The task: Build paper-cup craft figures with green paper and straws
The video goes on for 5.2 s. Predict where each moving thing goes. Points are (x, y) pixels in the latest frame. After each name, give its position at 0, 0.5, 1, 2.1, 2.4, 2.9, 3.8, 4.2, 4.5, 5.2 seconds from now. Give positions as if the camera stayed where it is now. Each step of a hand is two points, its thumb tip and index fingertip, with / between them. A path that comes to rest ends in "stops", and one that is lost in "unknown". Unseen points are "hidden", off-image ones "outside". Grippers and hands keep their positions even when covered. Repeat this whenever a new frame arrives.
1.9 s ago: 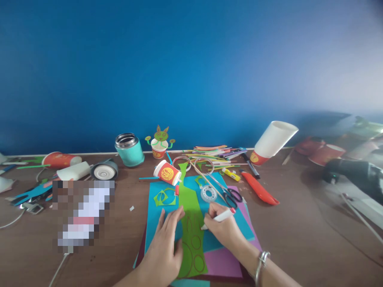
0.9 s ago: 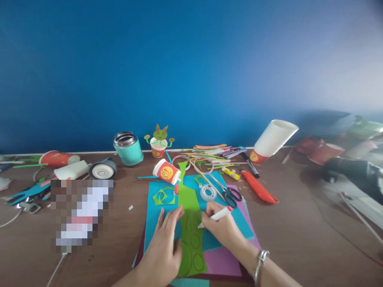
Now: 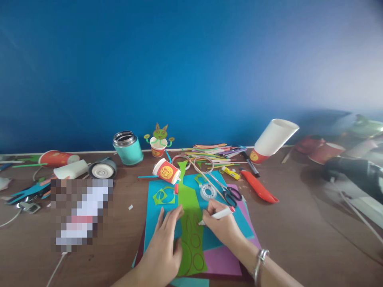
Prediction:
white marker with red end: (218, 215) (217, 216) (210, 221) (210, 219) (210, 220) (210, 220) (210, 219) (211, 219) (219, 214) (218, 216)
right hand: (204, 212)/(213, 218) (203, 213)/(212, 220) (196, 219)/(206, 225) (196, 213)/(205, 222) (196, 216)/(206, 223) (196, 216)/(205, 223) (196, 212)/(205, 221) (198, 214)/(208, 222) (206, 208)/(215, 217) (204, 212)/(213, 220)

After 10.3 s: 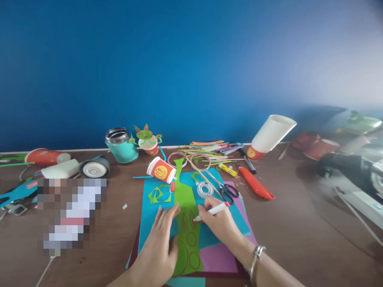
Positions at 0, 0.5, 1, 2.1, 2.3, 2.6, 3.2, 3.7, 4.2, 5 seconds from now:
white marker with red end: (212, 211) (213, 210) (213, 212) (205, 219) (205, 218) (205, 217) (205, 214) (206, 216) (207, 218) (216, 210)
right hand: (199, 207)/(208, 215) (199, 205)/(210, 214) (201, 208)/(210, 215) (192, 215)/(202, 222) (191, 214)/(201, 221) (192, 212)/(201, 220) (191, 208)/(200, 218) (192, 211)/(202, 219) (194, 213)/(203, 221) (202, 203)/(212, 213)

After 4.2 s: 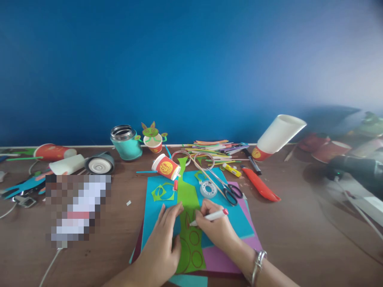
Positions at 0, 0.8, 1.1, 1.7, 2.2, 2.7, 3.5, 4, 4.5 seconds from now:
white marker with red end: (210, 218) (220, 210) (217, 212) (217, 212) (217, 211) (216, 212) (244, 197) (229, 200) (222, 203)
red marker cap: (176, 185) (176, 185) (176, 185) (176, 185) (176, 185) (176, 185) (176, 188) (183, 185) (194, 201)
left hand: (172, 235)/(182, 206) (172, 234)/(182, 206) (172, 233)/(183, 206) (172, 234)/(182, 205) (172, 235)/(182, 206) (172, 234)/(181, 206) (178, 196)/(176, 201) (181, 187)/(181, 188) (197, 204)/(197, 206)
right hand: (197, 213)/(206, 220) (206, 203)/(215, 213) (204, 206)/(213, 214) (205, 208)/(214, 214) (203, 205)/(213, 213) (204, 207)/(213, 214) (239, 185)/(233, 193) (225, 192)/(223, 201) (219, 197)/(219, 205)

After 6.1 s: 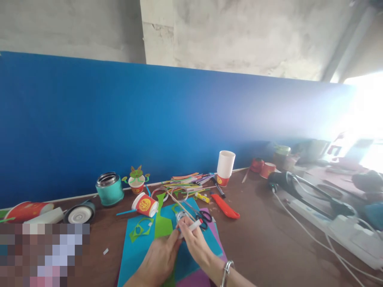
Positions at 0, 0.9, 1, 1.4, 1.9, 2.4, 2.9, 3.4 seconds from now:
white marker with red end: (191, 228) (191, 225) (195, 221) (184, 232) (187, 237) (186, 239) stops
long green paper with drawn shapes: (164, 233) (166, 268) (165, 262) (163, 249) stops
left hand: (178, 240)/(185, 234) (177, 235)/(176, 226) (171, 239)/(169, 236) (168, 235)/(163, 227) (169, 236)/(164, 228) (169, 238)/(164, 227) (169, 237)/(165, 227) (170, 234)/(164, 227)
right hand: (180, 222)/(181, 231) (188, 215)/(181, 222) (191, 212)/(184, 221) (178, 224)/(176, 236) (175, 236)/(181, 240) (176, 238)/(181, 243) stops

